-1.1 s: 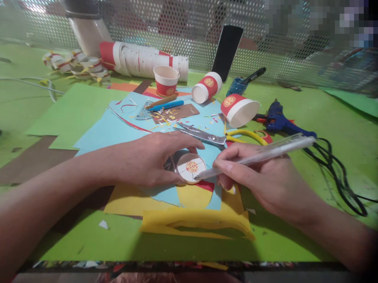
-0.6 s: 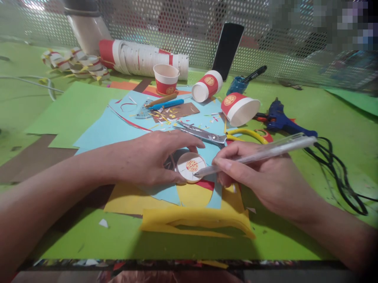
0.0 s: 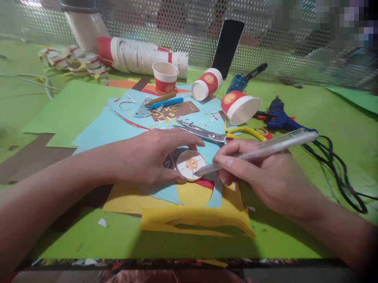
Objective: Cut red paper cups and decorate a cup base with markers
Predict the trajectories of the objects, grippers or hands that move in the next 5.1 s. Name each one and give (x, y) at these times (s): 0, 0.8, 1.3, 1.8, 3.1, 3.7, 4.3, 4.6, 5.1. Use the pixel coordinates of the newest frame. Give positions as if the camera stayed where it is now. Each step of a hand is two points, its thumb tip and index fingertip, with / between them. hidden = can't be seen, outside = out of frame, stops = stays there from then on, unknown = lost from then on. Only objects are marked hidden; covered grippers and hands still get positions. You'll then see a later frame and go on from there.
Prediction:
translucent white pen: (255, 155) (256, 155) (257, 155) (272, 143) (263, 146) (260, 153) (262, 158) stops
left hand: (190, 176)/(204, 151) (195, 178)/(207, 151) (194, 176)/(208, 152) (190, 180)/(209, 150) (191, 175)/(209, 134) stops
right hand: (216, 158)/(217, 168) (216, 158)/(218, 169) (215, 160)/(218, 172) (227, 146)/(225, 152) (227, 143)/(222, 157) (219, 154)/(219, 164) (219, 156)/(216, 166) stops

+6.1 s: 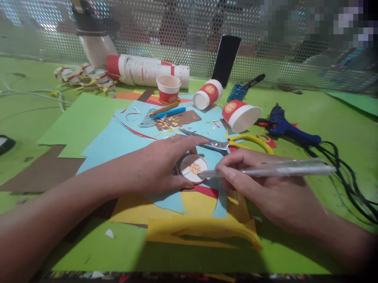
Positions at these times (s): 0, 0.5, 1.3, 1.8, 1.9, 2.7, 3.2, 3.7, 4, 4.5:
translucent white pen: (266, 171) (292, 158) (260, 163) stops
right hand: (222, 169)/(221, 180) (236, 151)/(232, 164) (223, 163)/(223, 177) (221, 163)/(221, 175) (222, 162)/(220, 175) (221, 160)/(219, 174) (220, 163)/(219, 175) stops

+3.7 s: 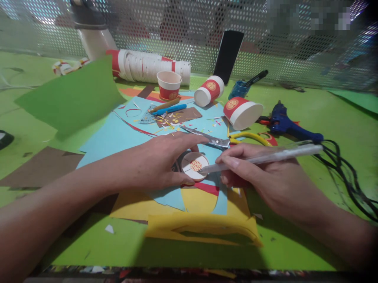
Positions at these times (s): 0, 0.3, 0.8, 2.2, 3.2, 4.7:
translucent white pen: (260, 160) (260, 160) (260, 160) (261, 159) (258, 158) (265, 150)
right hand: (221, 159)/(220, 171) (221, 159)/(219, 171) (221, 160)/(219, 172) (222, 158)/(222, 172) (221, 157)/(219, 169) (235, 145)/(227, 156)

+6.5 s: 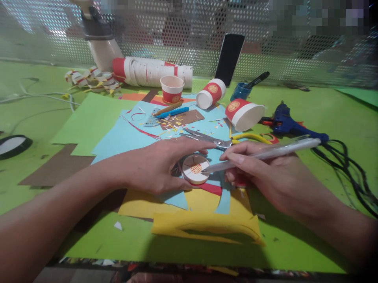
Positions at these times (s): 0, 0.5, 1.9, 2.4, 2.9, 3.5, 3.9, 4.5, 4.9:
translucent white pen: (261, 156) (261, 159) (257, 161) (257, 162) stops
right hand: (228, 155)/(223, 164) (227, 158)/(223, 166) (223, 161)/(222, 171) (222, 162)/(222, 173) (223, 164)/(221, 173) (220, 162)/(220, 172) stops

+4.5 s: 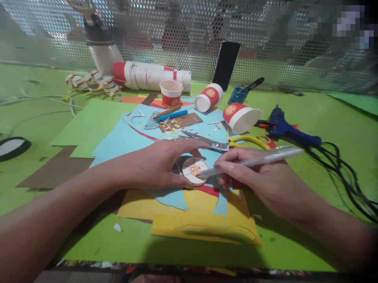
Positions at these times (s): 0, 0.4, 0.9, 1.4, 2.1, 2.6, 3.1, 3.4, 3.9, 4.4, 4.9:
translucent white pen: (249, 163) (249, 163) (250, 163) (249, 163) (248, 165) (248, 163) (250, 162) (262, 155) (261, 153) (255, 157) (256, 157)
left hand: (198, 186)/(212, 148) (197, 185)/(211, 149) (198, 185)/(212, 148) (196, 184)/(212, 148) (195, 184)/(211, 148) (195, 184)/(213, 147) (196, 184)/(212, 150) (195, 191)/(210, 156) (201, 187)/(214, 148) (201, 198)/(212, 148) (197, 185)/(214, 151)
right hand: (219, 164)/(219, 174) (217, 164)/(218, 175) (217, 163)/(218, 174) (220, 163)/(219, 174) (217, 168)/(218, 178) (219, 163)/(218, 174) (221, 163)/(219, 173) (228, 154)/(223, 162) (229, 153)/(225, 161) (226, 156)/(222, 164) (225, 157)/(223, 167)

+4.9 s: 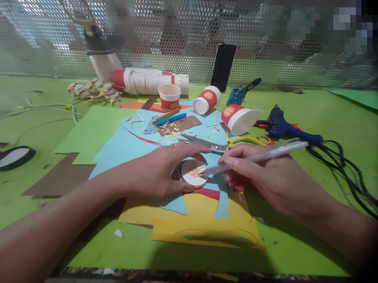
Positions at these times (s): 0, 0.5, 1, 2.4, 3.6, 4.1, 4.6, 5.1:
left hand: (197, 189)/(213, 154) (206, 197)/(206, 158) (199, 187)/(210, 148) stops
right hand: (223, 160)/(222, 170) (222, 160)/(223, 172) (223, 158)/(221, 169) (220, 162)/(218, 174) (219, 162)/(219, 173) (219, 164)/(218, 176) (220, 162)/(219, 173) (219, 165)/(219, 177)

